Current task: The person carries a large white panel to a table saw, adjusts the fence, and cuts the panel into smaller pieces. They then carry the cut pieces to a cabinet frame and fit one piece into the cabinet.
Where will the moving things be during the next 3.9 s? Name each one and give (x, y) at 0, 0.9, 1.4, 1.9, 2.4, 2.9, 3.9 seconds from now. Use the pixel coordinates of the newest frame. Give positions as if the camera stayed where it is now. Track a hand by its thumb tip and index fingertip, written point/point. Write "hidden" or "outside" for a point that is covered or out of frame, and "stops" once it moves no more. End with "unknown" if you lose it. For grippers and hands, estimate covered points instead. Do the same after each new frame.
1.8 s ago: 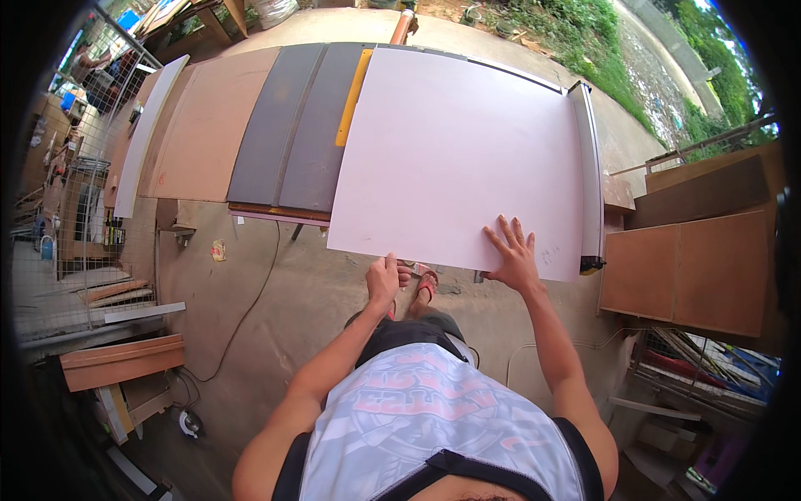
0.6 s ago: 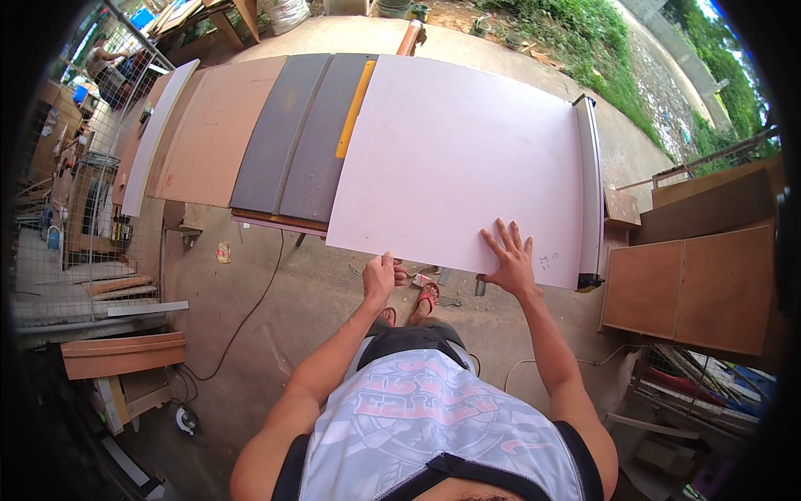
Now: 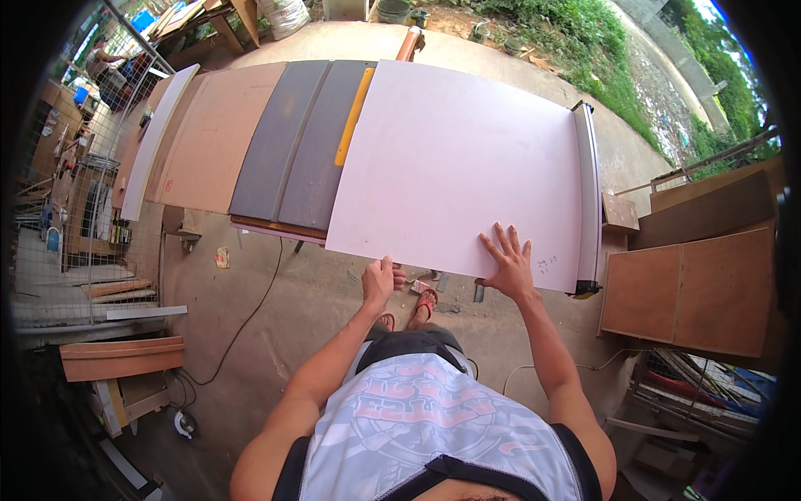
large white panel with handwritten numbers: (459, 167) (462, 162) (462, 158) (463, 155) (463, 152) (463, 150) (465, 144)
left hand: (387, 255)/(397, 268) (389, 249)/(397, 262) (388, 245)/(398, 259) (389, 241)/(398, 254) (389, 237)/(399, 251) (390, 234)/(399, 248) (391, 226)/(400, 239)

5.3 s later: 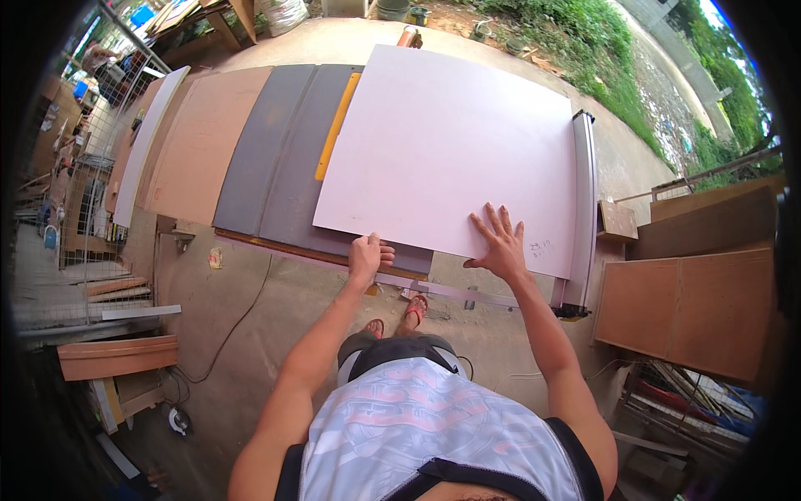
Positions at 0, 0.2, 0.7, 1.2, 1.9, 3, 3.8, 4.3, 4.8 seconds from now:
large white panel with handwritten numbers: (452, 149) (463, 147) (466, 150) (453, 141) (455, 137) (452, 133) (452, 129) stops
left hand: (373, 231)/(384, 244) (371, 230)/(382, 242) (371, 225)/(381, 237) (377, 220)/(386, 233) (379, 214)/(389, 227) (381, 206)/(392, 219) (382, 200)/(393, 214) (384, 196)/(394, 210) (383, 193)/(394, 206)

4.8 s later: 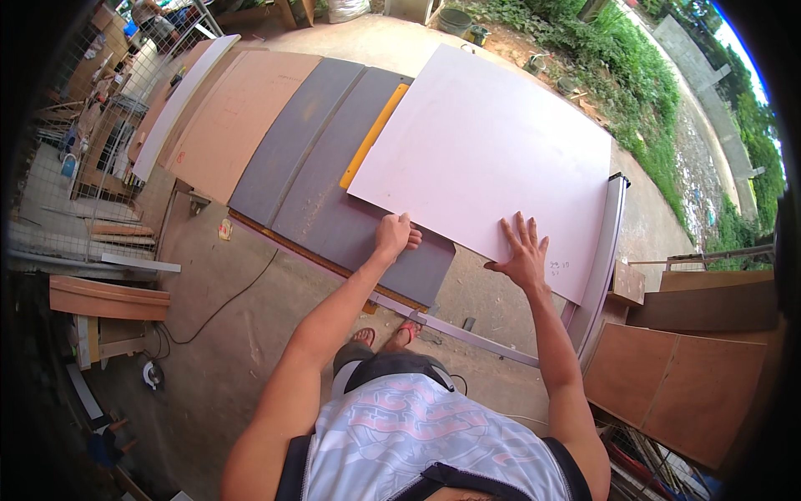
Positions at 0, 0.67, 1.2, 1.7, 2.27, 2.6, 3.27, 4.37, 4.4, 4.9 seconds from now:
large white panel with handwritten numbers: (491, 159) (491, 156) (493, 153) (493, 151) (494, 149) (495, 148) (496, 145) (508, 148) (509, 148) (510, 142)
left hand: (406, 213)/(414, 228) (409, 209)/(416, 224) (410, 205)/(417, 220) (411, 202)/(418, 217) (412, 200)/(419, 215) (413, 198)/(420, 213) (415, 194)/(421, 209) (410, 193)/(416, 207) (409, 194)/(416, 208) (412, 187)/(419, 202)

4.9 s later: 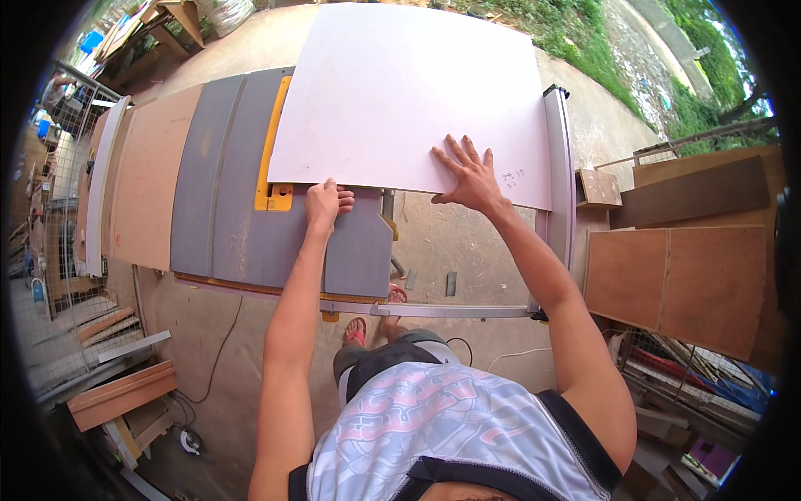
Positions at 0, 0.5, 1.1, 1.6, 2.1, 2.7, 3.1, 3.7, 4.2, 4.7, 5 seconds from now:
large white panel with handwritten numbers: (417, 91) (416, 87) (417, 84) (415, 80) (411, 80) (409, 77) stops
left hand: (330, 177)/(344, 189) (331, 173)/(344, 185) (332, 168)/(345, 179) (333, 163)/(347, 175) (336, 160)/(347, 170) (337, 155)/(349, 168) (336, 153)/(349, 165) (337, 149)/(349, 162) (339, 145)/(351, 156) (346, 148)/(357, 159) (289, 269)/(303, 270)

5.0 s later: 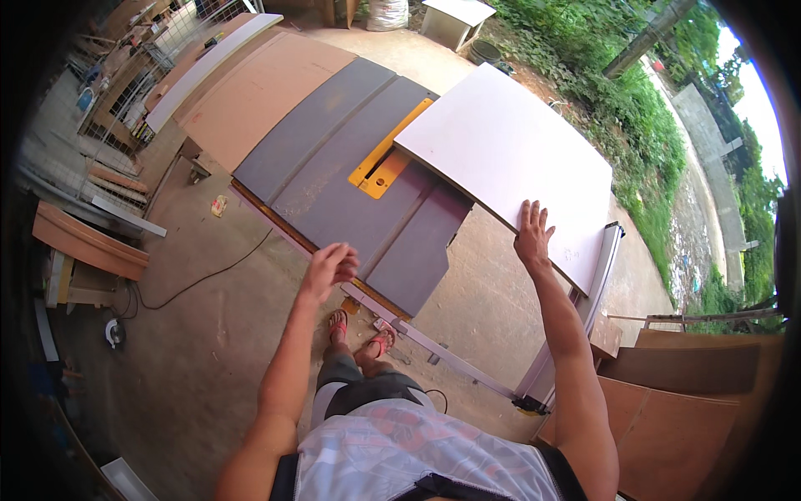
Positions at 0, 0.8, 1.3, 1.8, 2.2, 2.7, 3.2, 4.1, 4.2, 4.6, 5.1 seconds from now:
large white panel with handwritten numbers: (516, 157) (523, 157) (525, 162) (523, 156) (535, 167) (511, 162) (452, 140) (223, 71) (219, 77) stops
left hand: (343, 245)/(351, 254) (270, 197)/(285, 192) (261, 215)/(273, 212) (444, 201)/(447, 200) (487, 168)/(489, 168) (489, 181)/(488, 179) (389, 139)/(395, 137) (166, 89)/(174, 85) (165, 100)/(172, 97) (167, 111)/(174, 110) (135, 178)/(145, 186)
right hand: (526, 235)/(528, 202) (548, 230)/(544, 194) (547, 230)/(542, 195) (542, 226)/(538, 193) (524, 225)/(530, 192) (586, 259)/(601, 260) (573, 244)/(559, 258) (285, 118)/(290, 131) (270, 113)/(278, 121) (245, 114)/(263, 116) (253, 109)/(266, 118)

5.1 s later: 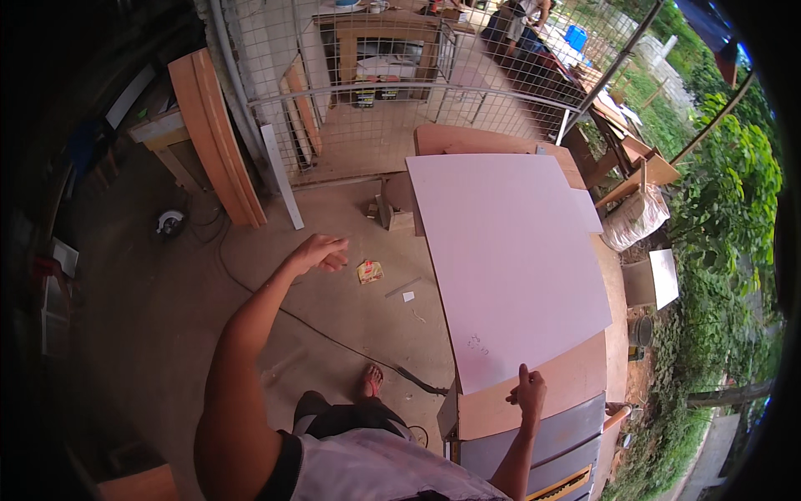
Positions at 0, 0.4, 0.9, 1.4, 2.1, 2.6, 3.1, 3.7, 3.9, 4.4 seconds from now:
white-faced plywood panel with bare wood back: hidden (140, 491) (140, 491) (140, 491) (140, 491) (141, 493) outside outside outside outside
left hand: (343, 242)/(342, 250) (253, 461)/(254, 465) outside outside outside outside outside unknown
right hand: (523, 367)/(519, 382) (434, 319)/(441, 327) (153, 363)/(157, 360) (102, 340)/(105, 337) (108, 468)/(105, 462) (114, 479)/(110, 474) outside/(138, 498) (159, 495)/(170, 493) outside outside

